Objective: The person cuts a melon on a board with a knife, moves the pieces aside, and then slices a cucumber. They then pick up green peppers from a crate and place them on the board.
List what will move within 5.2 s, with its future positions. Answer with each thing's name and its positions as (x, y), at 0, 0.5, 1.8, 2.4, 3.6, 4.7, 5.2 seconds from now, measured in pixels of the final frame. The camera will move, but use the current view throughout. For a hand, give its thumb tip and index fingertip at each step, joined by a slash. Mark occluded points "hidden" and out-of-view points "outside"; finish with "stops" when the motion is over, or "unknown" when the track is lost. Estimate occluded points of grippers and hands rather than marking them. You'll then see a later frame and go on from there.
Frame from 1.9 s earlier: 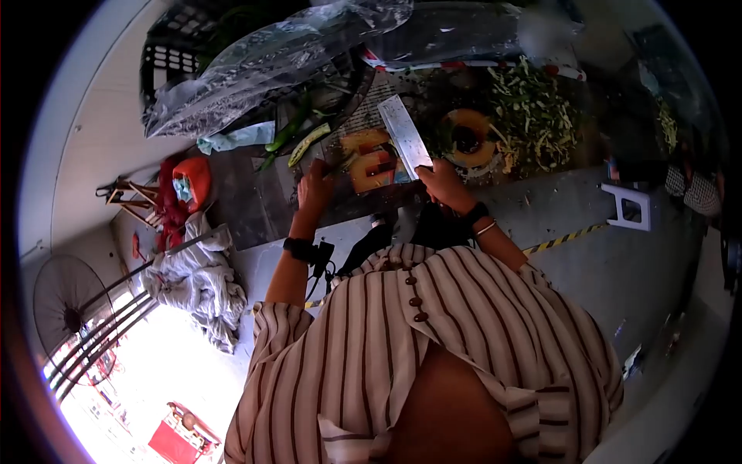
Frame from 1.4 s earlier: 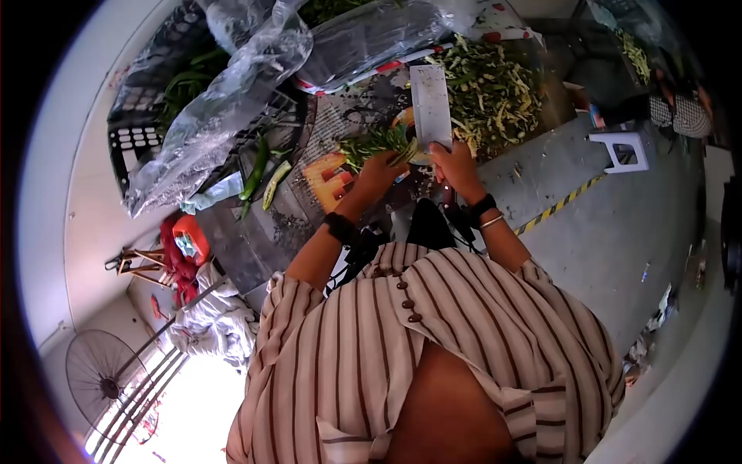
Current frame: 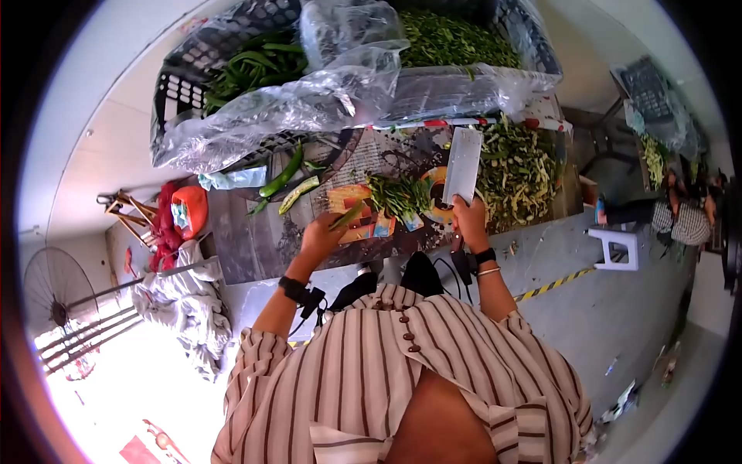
cleaver with brown handle: (461, 172) (443, 179) (484, 196) (452, 184) (474, 187) (467, 187) (466, 188)
halved green pepper: (348, 216) (308, 219) stops
halved green pepper: (298, 193) (302, 188) (441, 209) (430, 213) (441, 210) (315, 198) (313, 204)
left hand: (347, 228)/(346, 216) (296, 213)/(289, 196) (435, 226)/(432, 208) (435, 222)/(433, 207) (436, 219)/(435, 207) (303, 210)/(293, 195) (282, 187)/(278, 178)
right hand: (455, 196)/(454, 207) (440, 206)/(441, 216) (472, 221)/(472, 234) (448, 212)/(447, 225) (465, 212)/(462, 224) (457, 206)/(459, 213) (456, 204)/(458, 209)

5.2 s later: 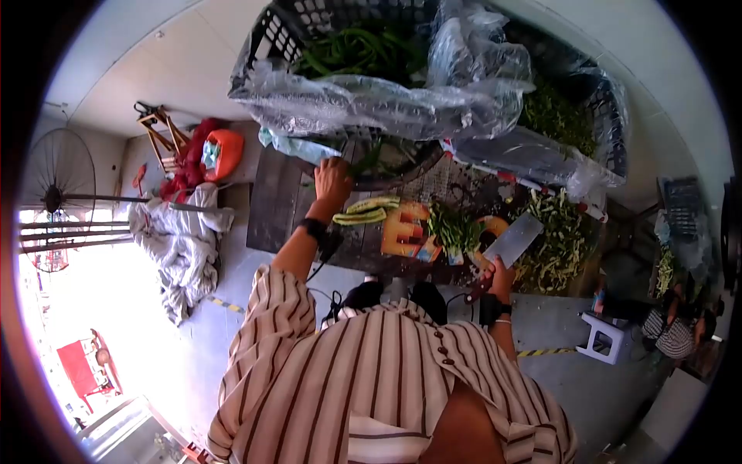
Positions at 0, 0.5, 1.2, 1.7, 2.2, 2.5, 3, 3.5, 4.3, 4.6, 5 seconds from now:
long whole green pepper: (364, 162) (322, 142) hidden hidden hidden hidden hidden hidden hidden hidden hidden
bunch of green peppers: hidden hidden hidden hidden hidden hidden (347, 55) (342, 50) (238, 41) (311, 170) (360, 175)
clear plastic crate liner: (377, 110) (377, 110) (377, 110) (399, 116) (402, 108) stops
left hand: (348, 176)/(347, 165) (305, 172)/(300, 155) (355, 44)/(360, 32) (349, 93)/(338, 102) (328, 80)/(361, 40) (325, 81)/(357, 47) (334, 81)/(358, 45) (332, 63)/(352, 32) (244, 48)/outside (312, 197)/(325, 133) (348, 192)/(370, 150)

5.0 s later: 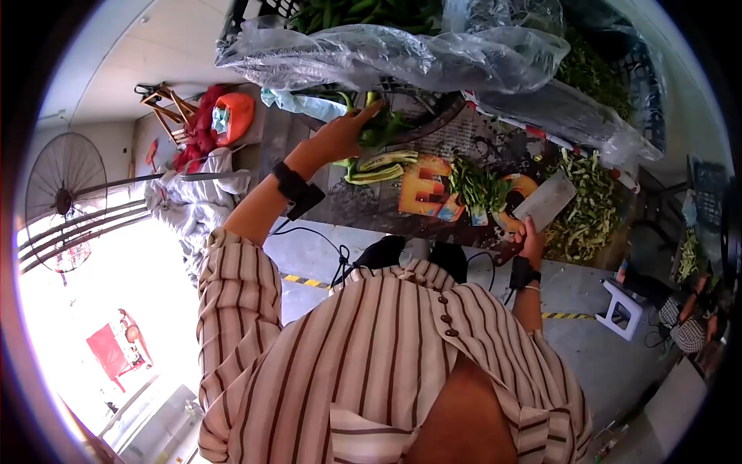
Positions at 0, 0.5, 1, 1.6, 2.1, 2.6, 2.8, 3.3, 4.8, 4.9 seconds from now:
bunch of green peppers: hidden hidden hidden (320, 31) (320, 35) (322, 35) (323, 38) (327, 36) outside outside
left hand: (359, 149)/(381, 103) (356, 138)/(363, 114) outside (330, 20)/outside (340, 25)/outside (348, 24)/outside (347, 29)/outside (351, 28)/outside outside outside

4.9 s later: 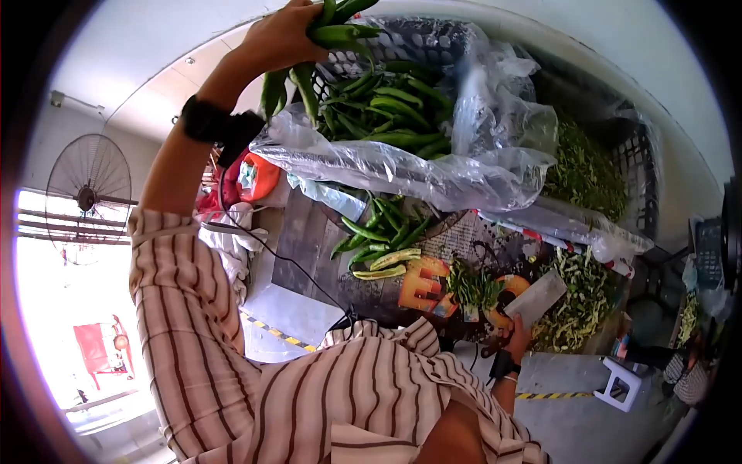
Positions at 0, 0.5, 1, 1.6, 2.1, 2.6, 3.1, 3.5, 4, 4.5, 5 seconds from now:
cleaver with brown handle: (532, 302) (533, 301) (532, 300) (533, 300) (533, 300) (532, 301) (529, 301) (530, 301) (523, 302) (517, 311) (524, 312)
bunch of green peppers: (317, 42) (427, 246) (413, 293) (389, 219) (376, 219) stops
left hand: (324, 51)/(329, 17) (420, 268)/(432, 239) (398, 299)/(416, 283) (376, 231)/(401, 211) (381, 253)/(391, 244) (341, 271)/(339, 260) (339, 271)/(335, 265) (337, 274)/(334, 265) (334, 273)/(333, 267) (331, 279)/(331, 270) (335, 279)/(332, 272)

